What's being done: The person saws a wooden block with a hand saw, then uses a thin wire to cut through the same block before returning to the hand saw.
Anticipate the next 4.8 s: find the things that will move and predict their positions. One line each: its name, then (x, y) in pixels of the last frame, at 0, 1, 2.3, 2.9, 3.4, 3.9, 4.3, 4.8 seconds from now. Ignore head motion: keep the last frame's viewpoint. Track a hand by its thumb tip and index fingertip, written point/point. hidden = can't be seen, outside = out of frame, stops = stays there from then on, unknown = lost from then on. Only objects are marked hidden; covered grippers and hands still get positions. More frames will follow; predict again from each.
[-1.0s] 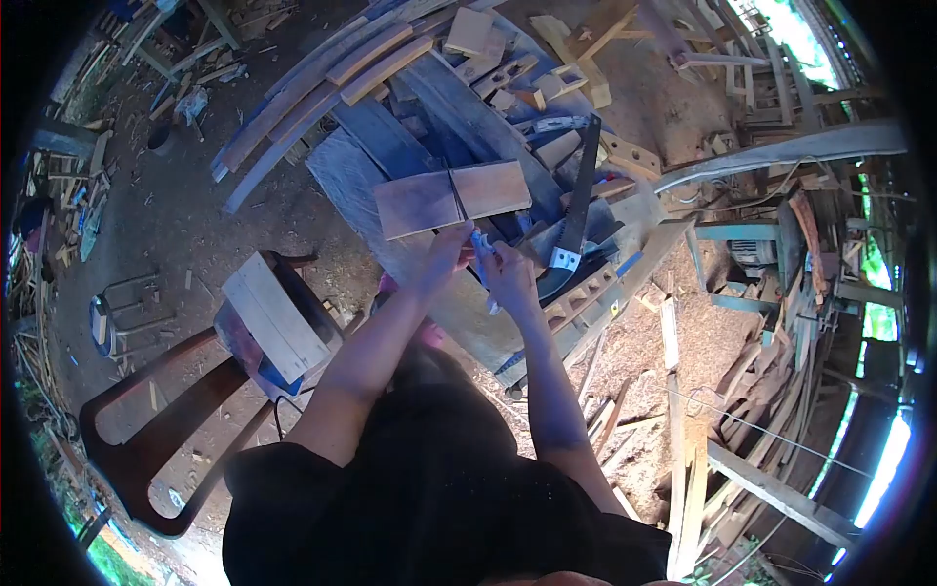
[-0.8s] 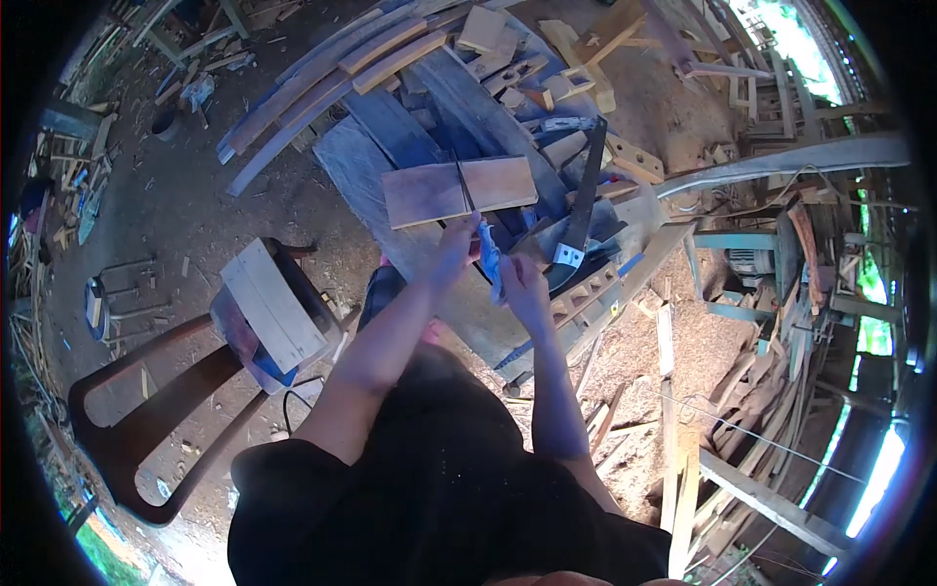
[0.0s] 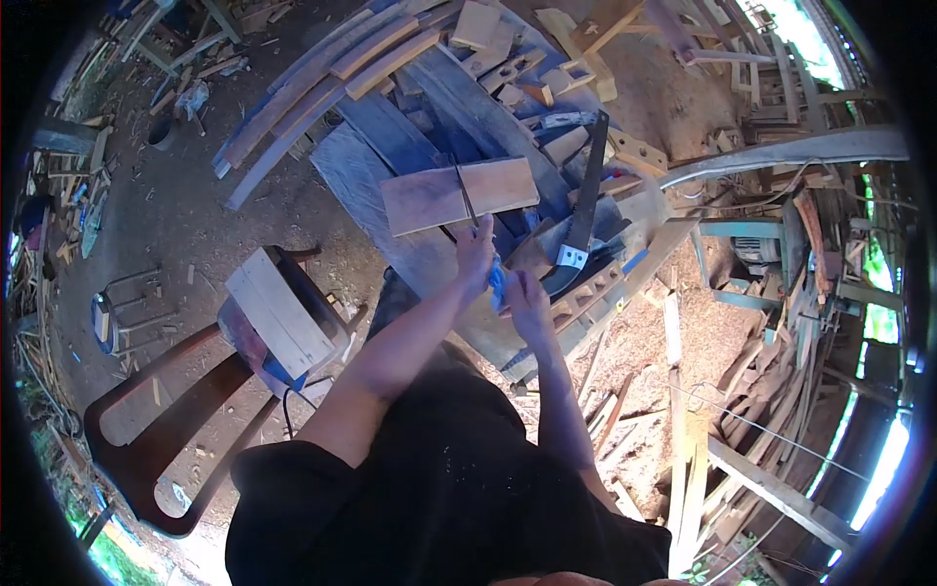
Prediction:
thin saw blade with blue wrapped handle: (480, 231) (463, 196) (456, 182) (461, 189) (465, 194) (464, 191) (461, 188) (459, 185)
left hand: (486, 212)/(489, 234) (447, 167)/(438, 168) (445, 159)/(434, 161) stops
right hand: (508, 276)/(506, 279) (471, 236)/(476, 239) (468, 220)/(473, 217) (464, 211)/(470, 207) (475, 222)/(482, 225) (471, 219)/(478, 213) (472, 216)/(479, 217) (464, 203)/(469, 202)

